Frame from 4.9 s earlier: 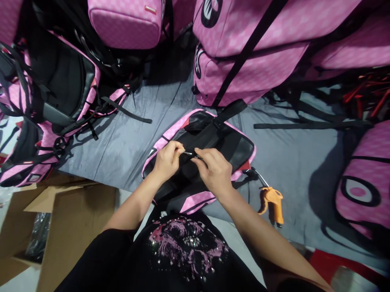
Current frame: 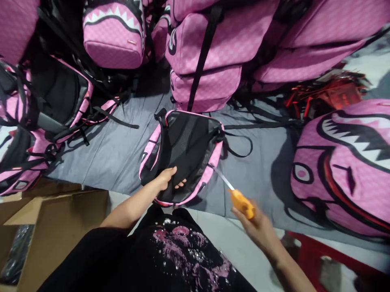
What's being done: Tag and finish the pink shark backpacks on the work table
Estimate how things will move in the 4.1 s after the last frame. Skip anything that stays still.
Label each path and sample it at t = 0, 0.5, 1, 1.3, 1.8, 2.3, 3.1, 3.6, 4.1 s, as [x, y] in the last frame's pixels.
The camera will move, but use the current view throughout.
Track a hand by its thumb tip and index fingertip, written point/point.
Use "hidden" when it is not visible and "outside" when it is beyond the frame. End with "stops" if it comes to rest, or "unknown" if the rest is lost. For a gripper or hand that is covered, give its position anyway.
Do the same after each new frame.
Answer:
pink shark backpack: [183, 157] [179, 153] [182, 151] [184, 150] [182, 150] [177, 148] [174, 150] [188, 152] [171, 159]
orange air blow gun: [242, 204] [216, 217] [194, 198] [196, 198] [198, 208] [197, 230] [170, 221] [180, 227] [183, 230]
left hand: [177, 167]/[182, 175] [191, 178]/[190, 165] unknown
right hand: [234, 209]/[233, 204] [212, 224]/[218, 227] [190, 200]/[198, 201] [192, 201]/[199, 201] [195, 212]/[201, 210] [190, 232]/[194, 229] [167, 225]/[170, 226] [173, 229]/[179, 224] [180, 232]/[181, 230]

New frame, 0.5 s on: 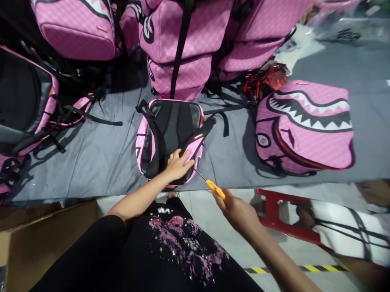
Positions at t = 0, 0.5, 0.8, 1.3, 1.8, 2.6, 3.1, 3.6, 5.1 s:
pink shark backpack: [171, 141] [174, 140] [175, 139] [173, 139] [169, 137] [167, 139] [182, 137] [168, 146] [173, 147]
orange air blow gun: [215, 190] [192, 180] [193, 180] [197, 188] [200, 206] [176, 207] [187, 207] [189, 211] [178, 197]
right hand: [214, 196]/[219, 197] [190, 183]/[196, 182] [191, 183]/[197, 182] [195, 192]/[200, 189] [196, 210]/[198, 207] [175, 210]/[177, 211] [182, 211]/[185, 206] [187, 214]/[187, 212] [179, 197]/[183, 193]

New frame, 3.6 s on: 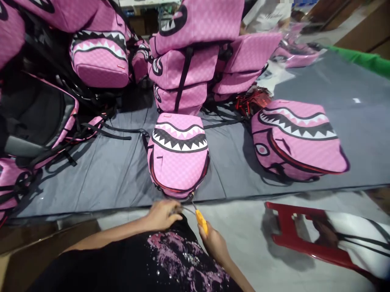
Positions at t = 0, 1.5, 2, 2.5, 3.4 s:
pink shark backpack: [179, 154] [185, 153] [171, 160] [166, 158] [178, 154]
orange air blow gun: [202, 221] [191, 204] [200, 198] [209, 191] [181, 178]
left hand: [182, 216]/[184, 206] [193, 149]/[185, 153] [165, 144]/[160, 156] [175, 146]/[165, 156] [182, 147]/[169, 152]
right hand: [200, 224]/[199, 223] [191, 204]/[195, 200] [190, 168]/[195, 165] [198, 186]/[203, 199] [179, 174]/[176, 183]

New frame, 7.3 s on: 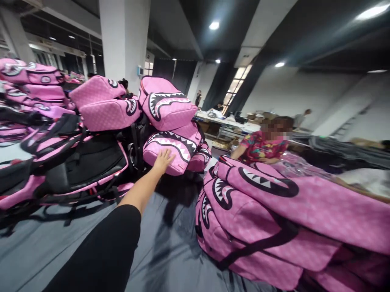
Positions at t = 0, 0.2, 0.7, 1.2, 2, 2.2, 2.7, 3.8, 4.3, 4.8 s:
pink shark backpack: [171, 149] [168, 149] outside outside outside hidden outside outside outside outside
left hand: [166, 165]/[175, 155] [162, 164]/[165, 163] outside outside outside outside outside unknown

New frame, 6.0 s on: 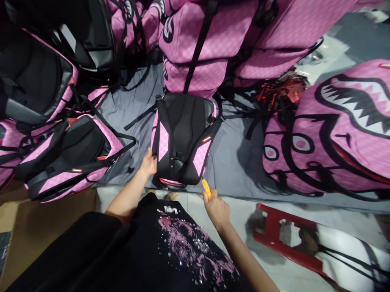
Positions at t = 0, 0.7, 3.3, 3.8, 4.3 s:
pink shark backpack: [184, 140] [184, 139] [200, 154] [190, 148] [185, 148]
orange air blow gun: [207, 190] [194, 205] [179, 168] [194, 171] [213, 176]
left hand: [149, 147]/[167, 151] [172, 170]/[165, 156] [208, 135]/[199, 135] [197, 137]/[187, 143] [207, 140]/[192, 144]
right hand: [205, 192]/[211, 195] [194, 208]/[199, 212] [178, 184]/[185, 184] unknown

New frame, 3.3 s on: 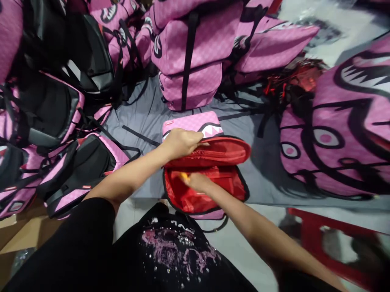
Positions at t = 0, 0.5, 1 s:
pink shark backpack: [201, 164] [189, 158] [184, 160]
orange air blow gun: [185, 177] [200, 180] [221, 185]
left hand: [207, 143]/[198, 144] [195, 147]/[186, 154] [205, 149]/[190, 155]

